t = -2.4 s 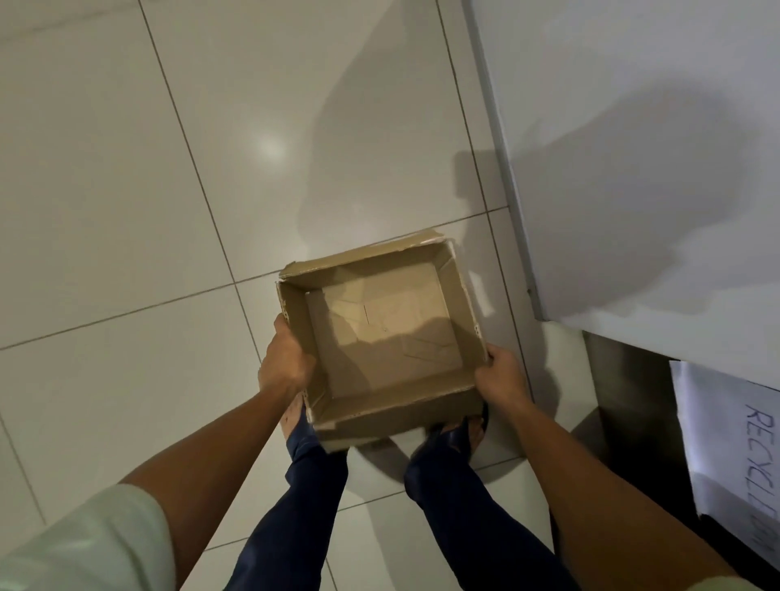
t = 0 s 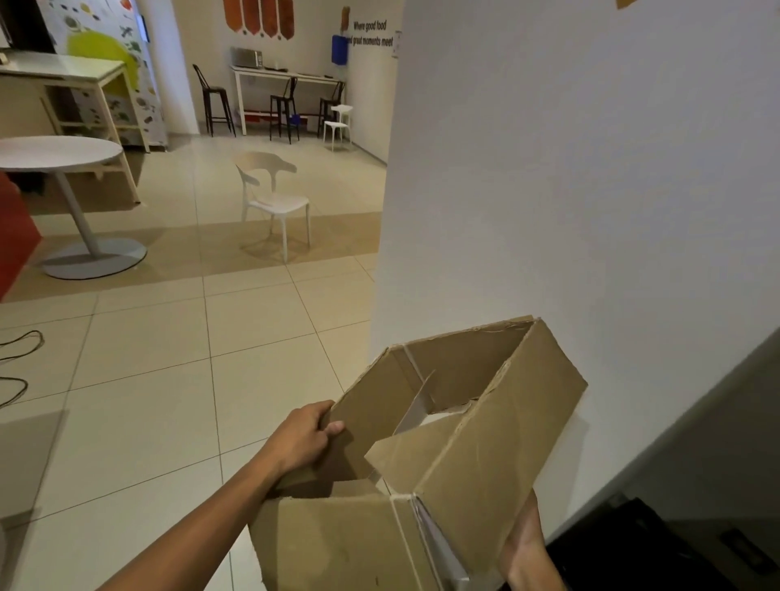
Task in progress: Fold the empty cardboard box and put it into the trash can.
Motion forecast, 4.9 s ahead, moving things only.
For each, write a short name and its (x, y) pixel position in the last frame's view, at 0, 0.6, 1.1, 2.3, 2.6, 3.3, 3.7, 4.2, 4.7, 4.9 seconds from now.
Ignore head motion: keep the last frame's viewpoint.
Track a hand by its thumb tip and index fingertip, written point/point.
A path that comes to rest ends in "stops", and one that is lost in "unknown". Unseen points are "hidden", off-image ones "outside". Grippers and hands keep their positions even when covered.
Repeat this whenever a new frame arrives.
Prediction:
brown and white cardboard box: hidden (402, 469) (429, 514) outside outside outside outside outside outside outside

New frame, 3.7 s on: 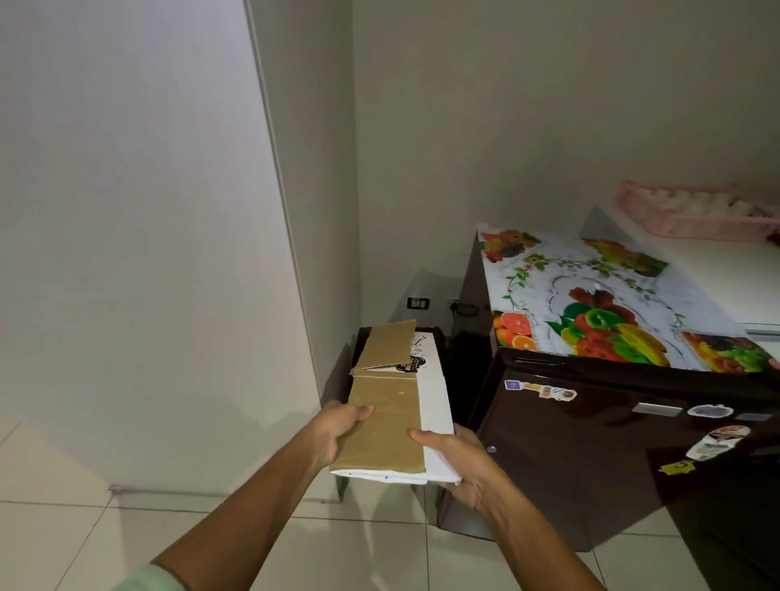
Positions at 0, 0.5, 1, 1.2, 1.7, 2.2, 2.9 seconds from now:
brown and white cardboard box: (395, 405) (419, 385) (412, 362) (404, 354) (395, 358) (394, 371) (401, 365)
left hand: (376, 412)/(372, 415) (391, 394)/(393, 398) (385, 370)/(388, 368) (381, 363)/(386, 358) (377, 365)/(381, 364) (377, 378)/(381, 374) (381, 379)/(382, 377)
right hand: (407, 440)/(411, 427) (429, 401)/(430, 401) (418, 368)/(421, 371) (415, 361)/(417, 367) (401, 366)/(410, 370) (402, 378)/(411, 384) (398, 383)/(404, 388)

